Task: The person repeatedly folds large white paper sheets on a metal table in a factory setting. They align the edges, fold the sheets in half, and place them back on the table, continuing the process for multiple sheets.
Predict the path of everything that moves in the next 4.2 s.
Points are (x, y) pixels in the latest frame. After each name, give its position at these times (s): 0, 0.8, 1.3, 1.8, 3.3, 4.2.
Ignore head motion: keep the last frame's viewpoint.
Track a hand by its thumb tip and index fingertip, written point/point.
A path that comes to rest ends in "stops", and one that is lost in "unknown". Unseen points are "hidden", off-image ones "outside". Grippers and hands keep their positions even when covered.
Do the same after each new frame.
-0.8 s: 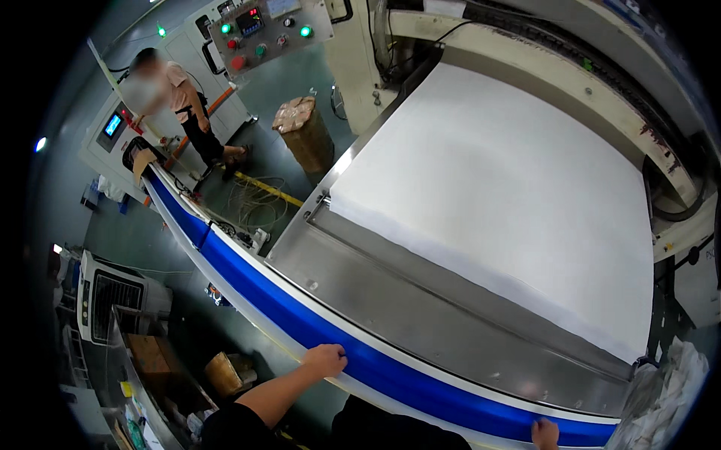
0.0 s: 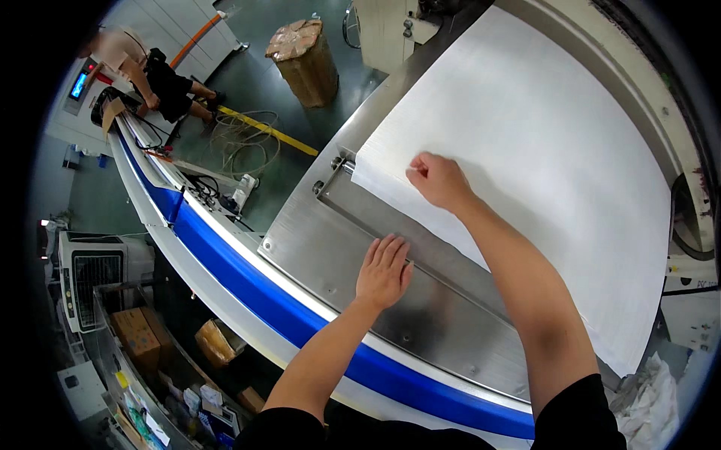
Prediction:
folded white paper strip: hidden (447, 224) (462, 241) (533, 297) (448, 408) (445, 405)
left hand: (409, 265)/(406, 244) (380, 185)/(389, 155) (356, 196)/(365, 175) (332, 160)/(338, 156) (240, 291)/(238, 288) (277, 267)/(277, 256)
right hand: (413, 172)/(417, 169) (407, 157)/(409, 160) (478, 242)/(482, 242) (612, 340)/(606, 346) (591, 440)/(590, 437) (558, 442)/(559, 434)

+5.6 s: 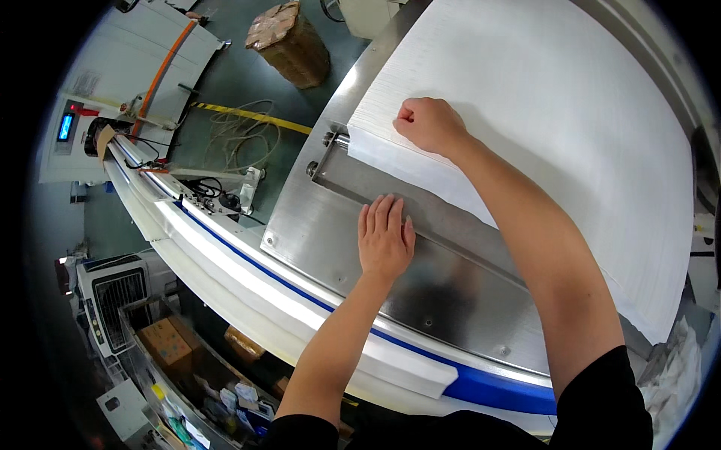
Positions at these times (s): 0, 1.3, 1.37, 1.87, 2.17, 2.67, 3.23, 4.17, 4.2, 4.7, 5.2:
folded white paper strip: hidden (540, 253) (541, 254) (553, 282) (557, 274) (551, 318) (469, 387) (480, 380) (476, 378) (409, 357) (331, 325)
left hand: (406, 221)/(400, 202) (345, 146)/(352, 134) (329, 137)/(334, 129) (294, 127)/(293, 126) (304, 131)/(301, 127) (240, 193)/(242, 187) (264, 288)/(257, 283) (336, 285)/(332, 270) (345, 287)/(340, 271) (339, 310)/(334, 298) (471, 389)/(482, 371)
right hand: (401, 122)/(407, 122) (641, 306)/(637, 309) (643, 305)/(637, 313) (652, 337)/(652, 336) (655, 345)/(656, 339) (651, 395)/(653, 386) (607, 421)/(607, 423) (583, 415)/(583, 407) (580, 417)/(580, 408) (561, 408)/(564, 403) (504, 399)/(504, 390)

